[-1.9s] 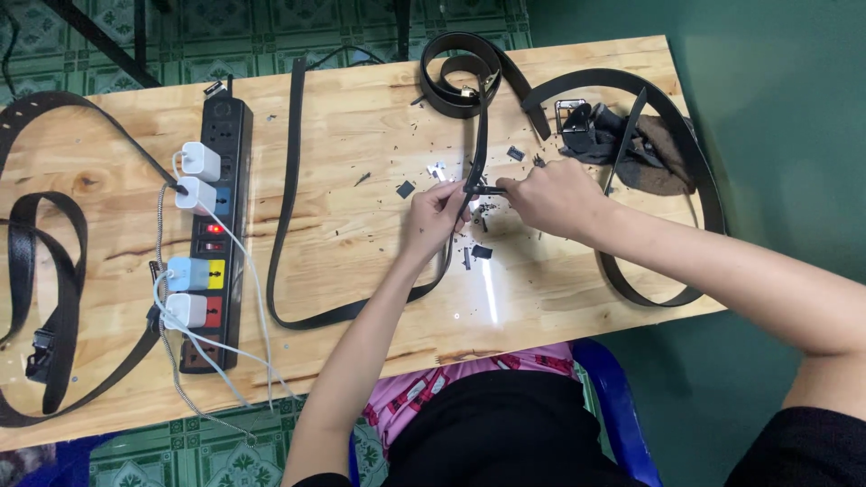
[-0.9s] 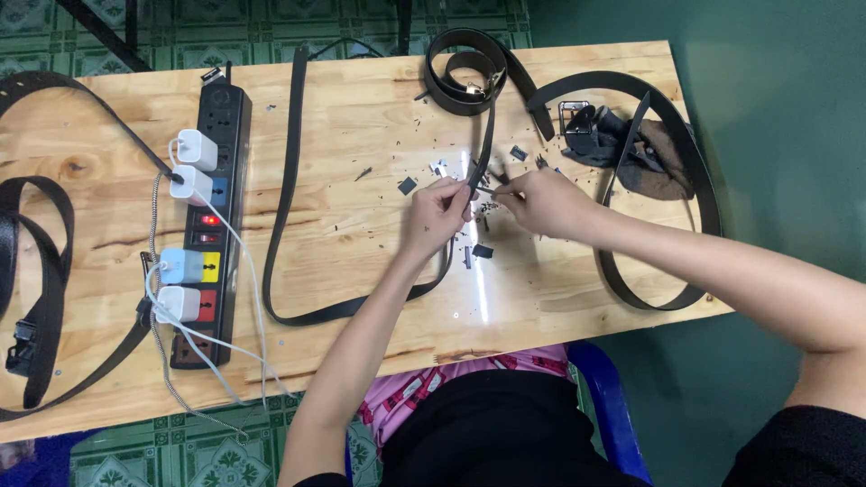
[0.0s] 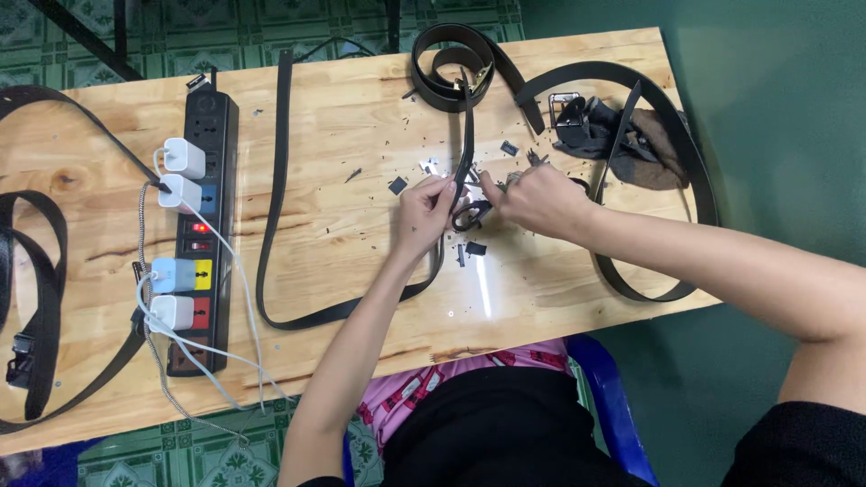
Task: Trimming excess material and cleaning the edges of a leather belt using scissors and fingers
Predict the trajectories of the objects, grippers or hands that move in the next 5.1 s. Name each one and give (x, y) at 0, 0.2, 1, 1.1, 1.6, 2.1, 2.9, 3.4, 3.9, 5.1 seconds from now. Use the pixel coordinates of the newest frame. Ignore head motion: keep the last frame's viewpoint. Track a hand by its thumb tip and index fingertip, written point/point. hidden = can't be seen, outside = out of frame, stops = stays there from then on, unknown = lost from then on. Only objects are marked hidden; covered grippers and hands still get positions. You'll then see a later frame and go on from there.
black leather belt strap without buckle: (281, 325) (283, 325) (283, 325) (284, 325) (283, 325) (283, 326) (313, 331) (304, 336) stops
black-handled scissors: (484, 204) (487, 189) (510, 188) (512, 184) (510, 181) (493, 181) (484, 179) (485, 178) (473, 187) (491, 190)
left hand: (453, 183)/(458, 167) (456, 186)/(463, 169) (459, 188)/(466, 173) (465, 192)/(475, 178) (464, 189)/(470, 177) (464, 190)/(468, 173) (451, 200)/(453, 189) (436, 200)/(436, 193) (436, 198)/(433, 195) (445, 203)/(446, 188)
right hand: (524, 197)/(495, 182) (499, 202)/(496, 197) (498, 196)/(493, 205) (509, 197)/(504, 206) (516, 193)/(524, 197) (518, 195)/(521, 193) (498, 195)/(510, 193) (487, 179)/(497, 181) (481, 183)/(486, 184) (492, 184)/(494, 185)

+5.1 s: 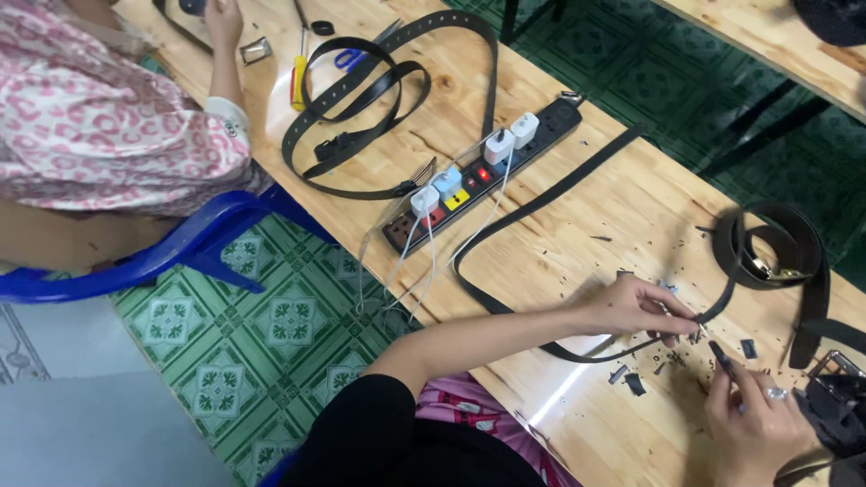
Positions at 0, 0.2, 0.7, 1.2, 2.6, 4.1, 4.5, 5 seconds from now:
black leather belt strap without buckle: (480, 298) (477, 296) (480, 298) (493, 299) (513, 287) stops
black-handled scissors: (723, 360) (720, 364) (721, 357) (717, 363) (750, 360) (798, 375) stops
left hand: (691, 329)/(697, 321) (686, 336)/(696, 324) (686, 336)/(699, 320) (699, 340)/(706, 324) (710, 328)/(724, 316) (707, 311)/(719, 311) (707, 320)/(721, 314) (710, 344)/(726, 346)
right hand: (730, 357)/(730, 359) (723, 364)/(728, 371) (720, 361)/(730, 365) (729, 384)/(739, 382) (756, 366)/(760, 362) (813, 391)/(801, 369) (784, 365)/(797, 380) (807, 370)/(841, 371)

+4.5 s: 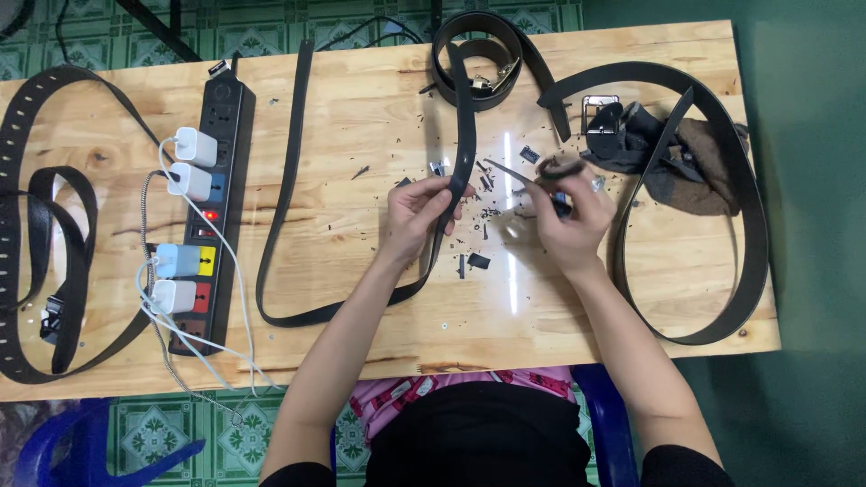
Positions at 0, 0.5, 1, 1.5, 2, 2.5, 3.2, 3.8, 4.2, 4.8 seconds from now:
black leather belt strap without buckle: (281, 322) (288, 322) (288, 322) (285, 324) (287, 324) (286, 325) (284, 322) (297, 324) (310, 330) (304, 334)
black-handled scissors: (533, 183) (540, 173) (529, 175) (522, 166) (525, 178) (531, 171) (568, 169) (565, 160) (564, 162) (499, 180)
left hand: (452, 192)/(460, 175) (476, 203)/(487, 194) (482, 206)/(482, 205) (477, 198)/(478, 202) (473, 197)/(475, 199) (461, 193)/(444, 176) (487, 217)/(481, 186) (515, 235)/(533, 192) (528, 242)/(526, 205) (474, 202)/(448, 173)
right hand: (522, 179)/(535, 185) (541, 165)/(559, 145) (532, 172)/(564, 145) (521, 207)/(550, 123) (539, 196)/(564, 151) (547, 175)/(562, 171) (510, 188)/(530, 185) (518, 196)/(527, 196) (516, 196)/(525, 206) (516, 205)/(532, 185)

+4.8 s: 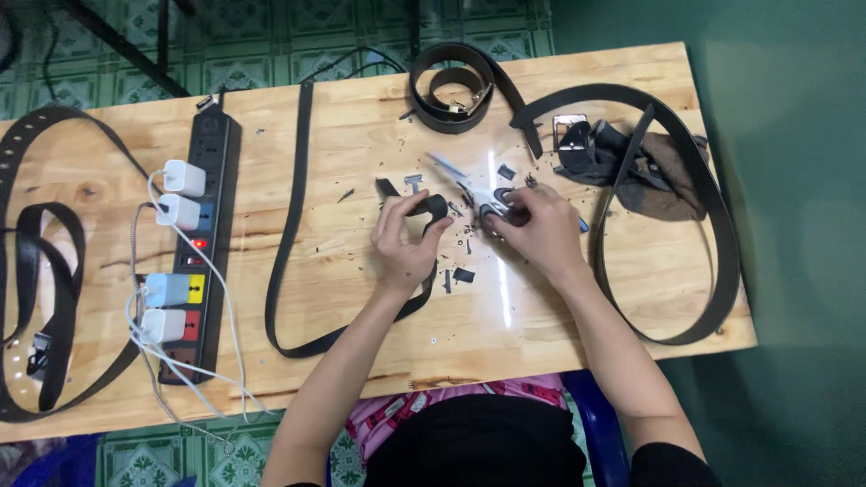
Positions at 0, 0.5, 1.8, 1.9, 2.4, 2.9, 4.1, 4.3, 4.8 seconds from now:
blue-handled cutting pliers: (568, 211) (540, 204) (490, 209) stops
left hand: (452, 218)/(426, 191) (470, 224)/(445, 193) (463, 219)/(447, 191) (462, 219)/(447, 189) (461, 219)/(448, 189) (460, 214)/(445, 185) (464, 217)/(446, 193) stops
right hand: (494, 218)/(508, 199) (540, 238)/(561, 215) (493, 218)/(482, 183) (495, 216)/(483, 182) (497, 217)/(484, 188) (498, 219)/(491, 194) (490, 223)/(481, 192) stops

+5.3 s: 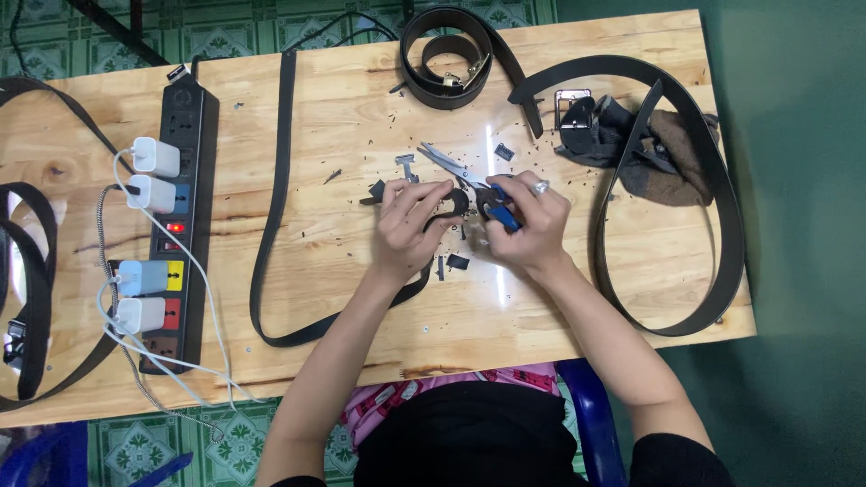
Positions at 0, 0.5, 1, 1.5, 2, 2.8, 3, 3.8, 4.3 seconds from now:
black leather belt strap without buckle: (277, 341) (278, 338) (280, 339) (280, 338) (278, 339) (279, 340) (278, 340) (286, 354) (318, 367)
blue-handled cutting pliers: (497, 207) (488, 208) (491, 208) (496, 204) (493, 205) (491, 206) (487, 209) (522, 168) (533, 184)
left hand: (464, 214)/(450, 184) (456, 211)/(444, 180) (454, 211)/(453, 183) (456, 211)/(456, 185) (456, 209)/(456, 185) (455, 204)/(450, 192) (458, 202)/(451, 201) (436, 186)/(436, 179) (550, 226)/(558, 183)
right hand: (494, 214)/(486, 181) (493, 214)/(482, 174) (491, 202)/(488, 183) (498, 205)/(491, 172) (498, 208)/(486, 173) (489, 208)/(481, 175) (485, 213)/(477, 179) (521, 180)/(529, 144) (509, 175)/(526, 170)

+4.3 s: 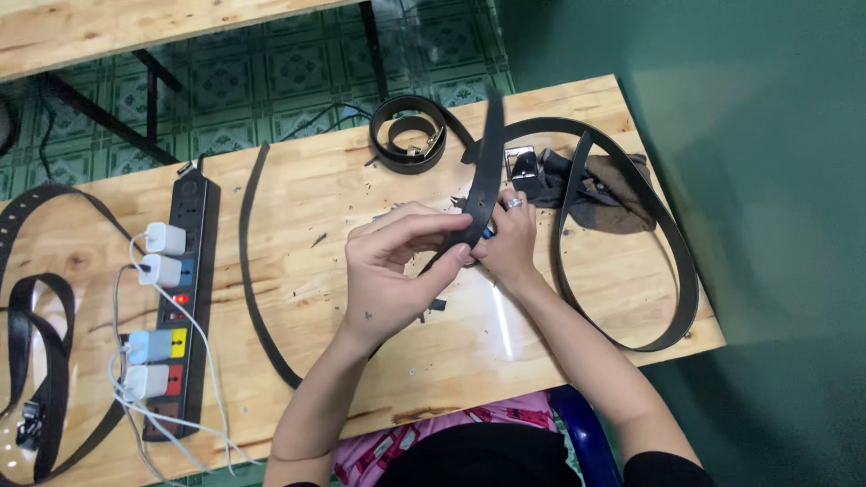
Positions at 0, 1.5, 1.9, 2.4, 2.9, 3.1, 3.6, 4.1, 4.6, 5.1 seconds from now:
black leather belt strap without buckle: (290, 377) (279, 358) (279, 358) (279, 360) (277, 361) (277, 362) (276, 358) (270, 355) (271, 409) (267, 416)
blue-handled cutting pliers: (489, 227) hidden hidden hidden hidden hidden (479, 209) (497, 206) stops
left hand: (469, 251)/(466, 216) (437, 229)/(446, 199) (444, 231)/(451, 195) (443, 223)/(451, 202) (421, 217)/(440, 194) (427, 216)/(440, 194) (404, 202)/(403, 165) (357, 175)/(349, 140) (361, 220)/(366, 205) (388, 226)/(388, 214)
right hand: (467, 222)/(481, 216) (450, 222)/(475, 221) (450, 220)/(472, 217) (450, 225)/(467, 217) (463, 219)/(477, 216) (477, 219)/(483, 210) (467, 215)/(483, 192) (434, 248)/(440, 223) (445, 236)/(450, 226) (441, 235)/(443, 226)

